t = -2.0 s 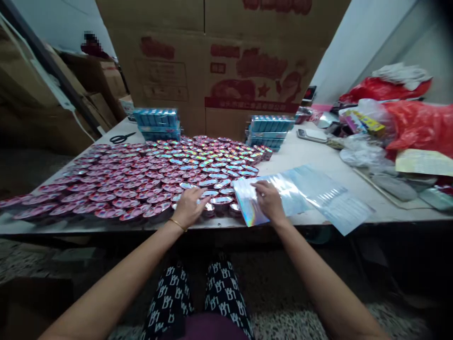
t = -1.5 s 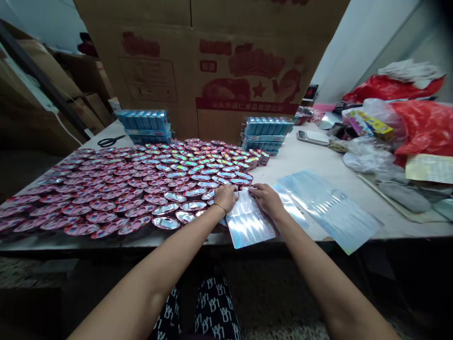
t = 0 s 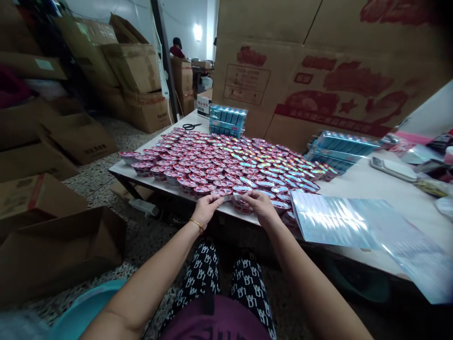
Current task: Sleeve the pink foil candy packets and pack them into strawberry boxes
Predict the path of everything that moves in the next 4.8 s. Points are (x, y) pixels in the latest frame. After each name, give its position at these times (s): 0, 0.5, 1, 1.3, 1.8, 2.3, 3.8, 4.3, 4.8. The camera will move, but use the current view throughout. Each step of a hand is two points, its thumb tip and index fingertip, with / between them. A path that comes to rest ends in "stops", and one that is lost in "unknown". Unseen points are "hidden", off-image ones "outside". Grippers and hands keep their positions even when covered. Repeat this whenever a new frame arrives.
holographic sticker sheet: (331, 219) (331, 219) (331, 219) (331, 219) (324, 219) (321, 220) (331, 219) stops
holographic sticker strip: (228, 197) (219, 192) (223, 193) (226, 191) (226, 191) (226, 191) (226, 191) hidden hidden
holographic sticker strip: hidden hidden hidden hidden hidden hidden (306, 190) (236, 184) (225, 184)
left hand: (225, 199)/(223, 199) (211, 192)/(212, 195) (213, 192)/(212, 188) (218, 197)/(220, 191) (301, 201)/(296, 185) (292, 194)/(296, 190) (301, 199)/(294, 193) (229, 183)/(227, 189) (217, 180)/(214, 184)
right hand: (241, 195)/(244, 199) (230, 188)/(231, 192) (235, 186)/(232, 186) (244, 191)/(237, 187) (326, 198)/(321, 192) (331, 202)/(323, 201) (324, 188)/(324, 191) (246, 181)/(246, 184) (233, 180)/(232, 184)

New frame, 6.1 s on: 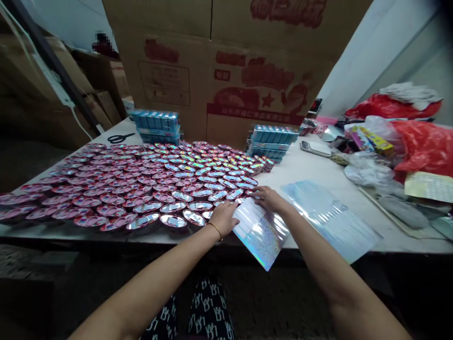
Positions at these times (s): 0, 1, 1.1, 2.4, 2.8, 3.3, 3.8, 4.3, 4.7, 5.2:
holographic sticker sheet: (260, 230) (238, 217) (238, 218) (242, 208) (242, 224) (234, 224) (231, 220) (233, 213) (233, 213) (231, 218)
holographic sticker strip: hidden (234, 167) (225, 174) (193, 186) hidden hidden hidden hidden hidden hidden
holographic sticker strip: hidden hidden hidden hidden hidden hidden (213, 185) (187, 180) (186, 181) hidden
left hand: (238, 221)/(239, 206) (224, 229)/(227, 215) (225, 224)/(226, 211) (180, 189)/(180, 188) (224, 205)/(218, 207) (219, 197)/(220, 202) (199, 186)/(208, 191) (180, 182)/(180, 188) (177, 183)/(177, 184) (215, 194)/(209, 200)
right hand: (256, 201)/(249, 196) (237, 163)/(239, 167) (230, 168)/(234, 173) (199, 182)/(202, 179) (228, 183)/(219, 184) (233, 194)/(229, 194) (219, 177)/(221, 181) (194, 175)/(198, 178) (192, 179)/(194, 180) (227, 168)/(221, 168)

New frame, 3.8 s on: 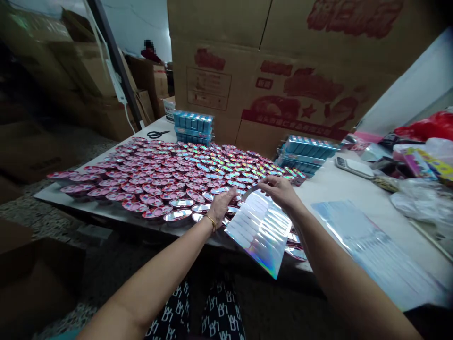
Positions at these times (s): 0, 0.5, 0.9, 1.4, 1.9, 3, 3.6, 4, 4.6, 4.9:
holographic sticker sheet: (260, 230) (262, 222) (262, 222) (260, 227) (256, 229) (262, 220) (262, 220) (258, 228) (258, 229) (259, 226)
holographic sticker strip: (250, 191) (219, 182) (216, 182) hidden hidden hidden hidden hidden hidden hidden
left hand: (236, 190)/(242, 196) (212, 183)/(211, 188) (208, 183)/(206, 183) (246, 200)/(238, 205) (245, 200)/(246, 202) (194, 176)/(194, 181) (188, 178)/(187, 175) (248, 196)/(241, 200) (249, 199)/(249, 201) (247, 197)/(248, 196)
right hand: (258, 184)/(259, 188) (226, 178)/(229, 181) (221, 181)/(223, 182) (259, 175)/(253, 174) (263, 195)/(259, 196) (209, 177)/(210, 181) (211, 177)/(211, 175) (268, 179)/(261, 178) (273, 195)/(268, 194) (292, 184)/(294, 188)

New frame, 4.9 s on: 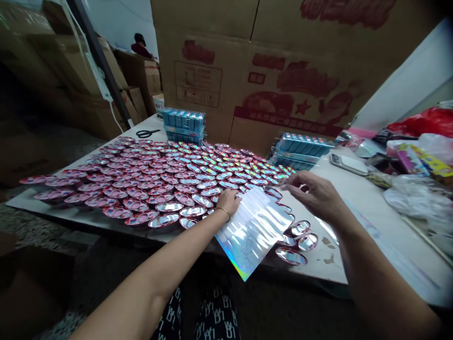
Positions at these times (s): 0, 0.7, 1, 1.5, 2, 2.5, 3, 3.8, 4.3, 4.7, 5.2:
holographic sticker sheet: (252, 230) (251, 232) (251, 232) (251, 232) (249, 230) (223, 257) outside outside outside outside outside
holographic sticker strip: (280, 187) (156, 227) (137, 221) (133, 222) (135, 222) hidden hidden hidden hidden hidden hidden
left hand: (239, 199)/(240, 198) (145, 227)/(149, 232) (126, 222)/(128, 226) (123, 221)/(120, 213) (224, 247)/(221, 248) (173, 255)/(176, 236) outside/(100, 311) outside outside outside outside
right hand: (284, 187)/(286, 191) (165, 220)/(169, 224) (149, 214)/(150, 217) (158, 211)/(156, 208) (275, 205)/(279, 200) (270, 247)/(265, 234) outside/(236, 339) outside outside outside outside

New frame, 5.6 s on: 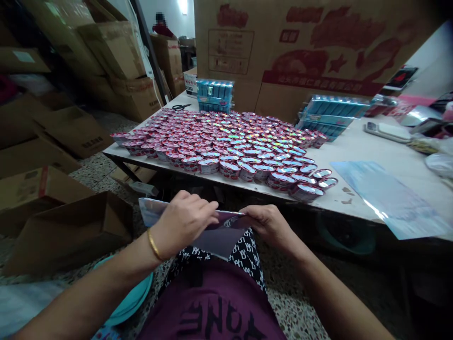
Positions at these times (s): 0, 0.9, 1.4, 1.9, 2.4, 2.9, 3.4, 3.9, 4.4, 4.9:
holographic sticker sheet: (209, 231) (212, 236) (206, 244) (256, 223) (287, 172) (285, 172) (284, 174) (279, 174) stops
holographic sticker strip: hidden hidden hidden hidden hidden (247, 151) (247, 145) (227, 139) (220, 139) (220, 141)
left hand: (217, 218)/(212, 211) (190, 216)/(186, 220) (153, 215)/(155, 223) (205, 173)/(205, 180) (249, 145)/(249, 149) (248, 145)/(248, 147) (245, 148)/(246, 151) (221, 137)/(222, 145) (214, 137)/(213, 143) (214, 139)/(212, 137)
right hand: (240, 220)/(235, 222) (241, 216)/(237, 220) (248, 211)/(245, 217) (293, 165)/(290, 168) (249, 148)/(245, 147) (250, 147)/(246, 146) (253, 145)/(251, 148) (235, 134)/(235, 140) (227, 138)/(226, 141) (230, 136)/(228, 136)

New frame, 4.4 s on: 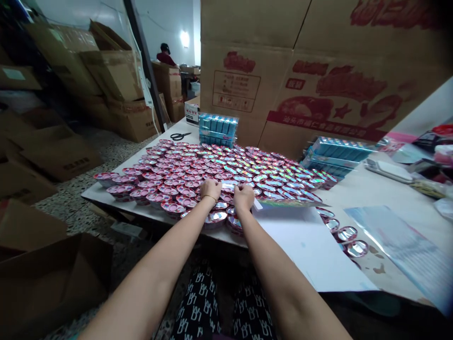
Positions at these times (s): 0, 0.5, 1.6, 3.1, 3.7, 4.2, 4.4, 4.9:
holographic sticker sheet: (306, 242) (306, 242) (307, 248) (309, 255) stops
holographic sticker strip: hidden hidden (261, 203) (232, 191) (227, 197) (226, 196) (229, 197) (230, 199)
left hand: (221, 184)/(220, 189) (220, 184)/(218, 181) (260, 208)/(258, 201) (226, 190)/(223, 197) (222, 191)/(219, 194) (222, 190)/(220, 187) (221, 191)/(225, 191) (224, 189)/(229, 189)
right hand: (237, 186)/(235, 189) (241, 185)/(238, 183) (267, 201)/(264, 197) (239, 191)/(240, 192) (239, 198)/(236, 200) (238, 200)/(238, 199) (237, 202)/(234, 200) (263, 199)/(255, 191)

